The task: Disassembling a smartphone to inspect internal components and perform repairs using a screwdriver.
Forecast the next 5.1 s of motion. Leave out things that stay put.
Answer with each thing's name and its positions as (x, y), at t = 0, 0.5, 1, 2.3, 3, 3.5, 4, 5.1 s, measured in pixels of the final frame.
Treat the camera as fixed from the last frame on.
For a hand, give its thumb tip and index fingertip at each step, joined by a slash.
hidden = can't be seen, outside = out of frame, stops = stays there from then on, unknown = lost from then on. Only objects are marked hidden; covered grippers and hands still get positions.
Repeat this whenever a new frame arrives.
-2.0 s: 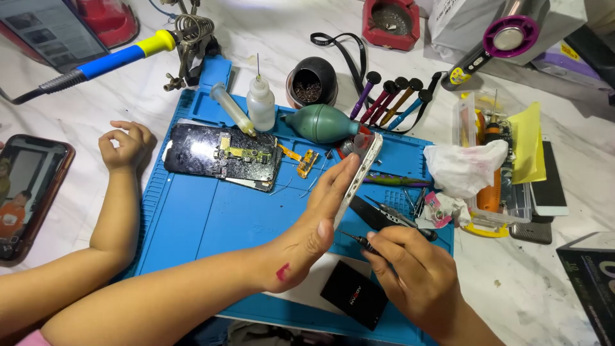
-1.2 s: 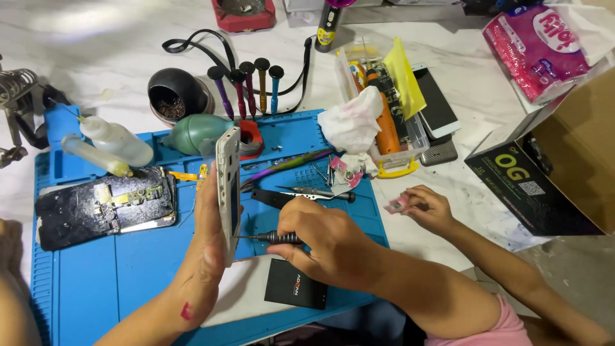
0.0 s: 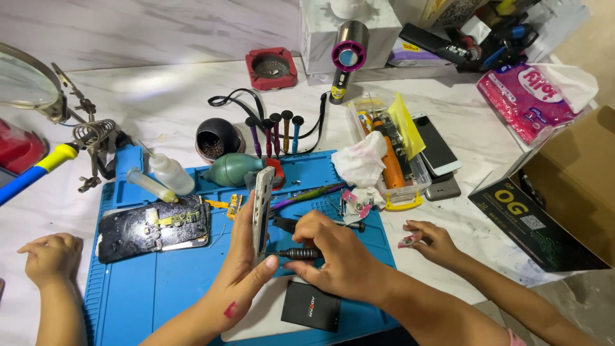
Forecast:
white smartphone with back cover removed: (261, 215) (259, 214) (261, 212) (255, 209) (255, 207) (251, 211) (195, 210) (198, 214)
black ribbed precision screwdriver: (299, 254) (300, 256) (300, 257) (294, 255) (296, 255) (305, 248) (286, 246) (289, 249)
left hand: (275, 254)/(258, 192) (264, 274)/(256, 193) (263, 275)/(260, 189) (257, 277)/(249, 189) (258, 275)/(250, 191) (251, 262)/(247, 186) (185, 230)/(182, 180) (177, 217)/(187, 178)
right hand: (287, 266)/(297, 239) (284, 267)/(298, 245) (284, 268)/(296, 245) (283, 264)/(295, 249) (286, 264)/(291, 250) (293, 257)/(298, 240) (280, 252)/(274, 242) (296, 252)/(287, 249)

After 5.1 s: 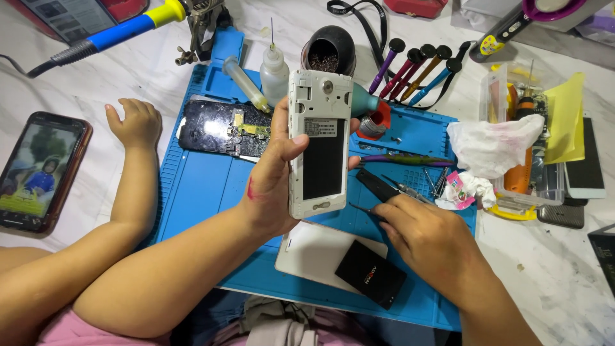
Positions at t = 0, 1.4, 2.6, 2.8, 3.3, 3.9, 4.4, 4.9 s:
white smartphone with back cover removed: (319, 144) (371, 195) (387, 188) (385, 188) (388, 184) (392, 183) (394, 181) (397, 179)
black ribbed precision screwdriver: (379, 215) (433, 212) (449, 209) (454, 210) (449, 210) (457, 219) stops
left hand: (305, 141)/(314, 95) (376, 191)/(401, 168) (382, 205)/(406, 177) (386, 209)/(408, 170) (382, 210)/(404, 155) (381, 212)/(404, 158) stops
right hand: (386, 221)/(377, 214) (421, 212)/(424, 196) (440, 207)/(440, 190) (441, 207)/(444, 191) (441, 208)/(450, 202) (430, 220)/(452, 198) (431, 221)/(467, 214) (435, 222)/(465, 192)

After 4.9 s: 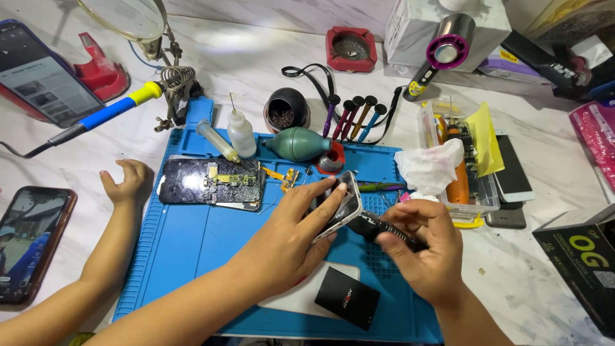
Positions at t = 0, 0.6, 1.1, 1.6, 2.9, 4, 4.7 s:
white smartphone with back cover removed: (340, 206) (339, 206) (340, 207) (338, 206) (341, 210) (351, 258) (354, 259)
black ribbed precision screwdriver: (396, 234) (386, 232) (393, 237) (389, 237) (384, 233) (404, 266) (399, 275)
left hand: (335, 234)/(344, 188) (335, 235)/(344, 191) (337, 238)/(345, 191) (336, 237)/(344, 192) (338, 241)/(348, 193) (351, 274)/(365, 239) (348, 269)/(354, 248)
right hand: (380, 238)/(399, 209) (394, 222)/(394, 220) (376, 248)/(398, 213) (373, 242)/(397, 219) (390, 237)/(404, 225) (365, 265)/(368, 250) (359, 270)/(367, 253)

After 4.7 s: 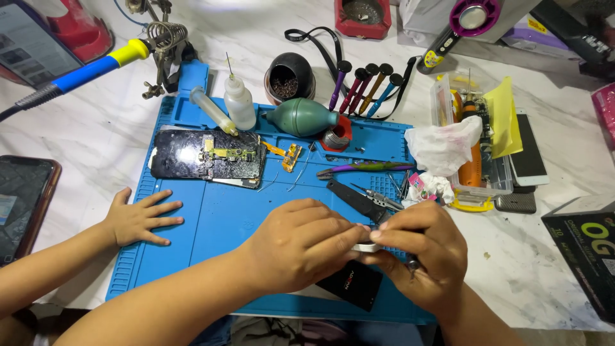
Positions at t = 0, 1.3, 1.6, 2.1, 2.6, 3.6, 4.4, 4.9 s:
white smartphone with back cover removed: (363, 244) (367, 245) (358, 245) (355, 240) (341, 201) (284, 152) (240, 123) (313, 204)
black ribbed precision screwdriver: (411, 262) (392, 300) (390, 263) (392, 257) (393, 213) (366, 208) (381, 230) (383, 199)
flat black pry tool: (357, 201) (357, 201) (357, 201) (357, 201) (357, 201) (357, 201) (355, 233) (360, 228)
left hand: (357, 255)/(363, 232) (369, 282)/(367, 275) (355, 256)/(356, 242) (362, 251)/(358, 235) (274, 155)/(307, 125) (284, 141)/(288, 124) (237, 113)/(236, 92) (314, 190)/(322, 168)
right hand: (367, 256)/(377, 238) (368, 281)/(364, 271) (354, 251)/(359, 236) (367, 246)/(363, 239) (364, 212)/(358, 207) (356, 214)/(356, 200) (380, 246)/(375, 228) (376, 205)/(371, 187)

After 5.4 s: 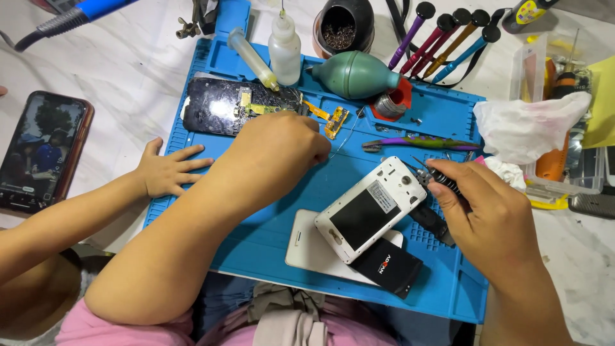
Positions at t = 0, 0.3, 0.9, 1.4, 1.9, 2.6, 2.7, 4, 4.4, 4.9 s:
black ribbed precision screwdriver: (444, 181) (442, 182) (415, 195) (418, 192) (421, 192) (423, 192) (424, 193) (438, 203) (443, 196) (453, 189)
left hand: (304, 155)/(308, 167) (296, 165)/(306, 171) (392, 169)/(394, 163) (391, 170)/(392, 162) (390, 169)/(391, 161) (392, 171)/(394, 163) (391, 172)/(393, 164) (397, 183)/(407, 181) (396, 161)/(403, 157) (381, 211)/(399, 154)
right hand: (433, 182)/(430, 163) (428, 186)/(428, 164) (410, 203)/(409, 185) (414, 203)/(411, 185) (421, 202)/(411, 182) (418, 203)/(417, 182) (418, 202)/(417, 181) (417, 208)/(429, 194) (418, 202)/(431, 186) (434, 189)/(440, 176)

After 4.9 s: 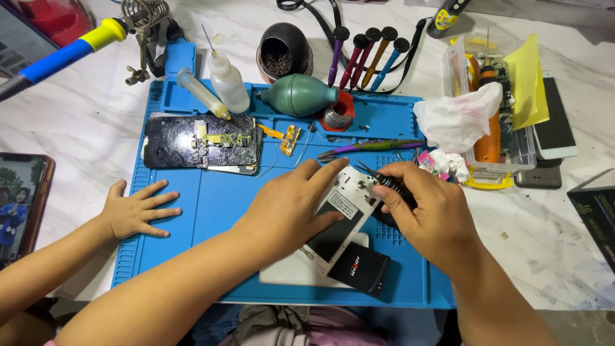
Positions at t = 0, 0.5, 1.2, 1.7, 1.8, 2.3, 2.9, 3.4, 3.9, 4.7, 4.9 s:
white smartphone with back cover removed: (337, 217) (331, 220) (329, 189) (324, 179) (324, 180) (314, 167) (310, 165) (293, 145) (289, 143) (284, 145) (286, 148)
black ribbed precision screwdriver: (394, 187) (405, 181) (401, 184) (402, 190) (403, 191) (391, 201) (379, 206) (353, 220) (355, 219) (352, 213) (353, 212)
left hand: (339, 218)/(344, 162) (330, 211)/(349, 150) (326, 182)/(337, 133) (310, 171)/(319, 133) (310, 170)/(319, 133) (296, 155)/(305, 118) (294, 154)/(300, 116) (275, 133)/(268, 104) (267, 143)/(277, 85) (255, 130)/(280, 91) (260, 134)/(280, 90)
right hand: (378, 190)/(382, 177) (388, 185)/(395, 168) (387, 186)/(392, 172) (382, 189)/(393, 174) (383, 189)/(394, 175) (374, 199)/(378, 185) (364, 206)/(368, 192) (343, 226)/(343, 210) (345, 224)/(345, 207) stops

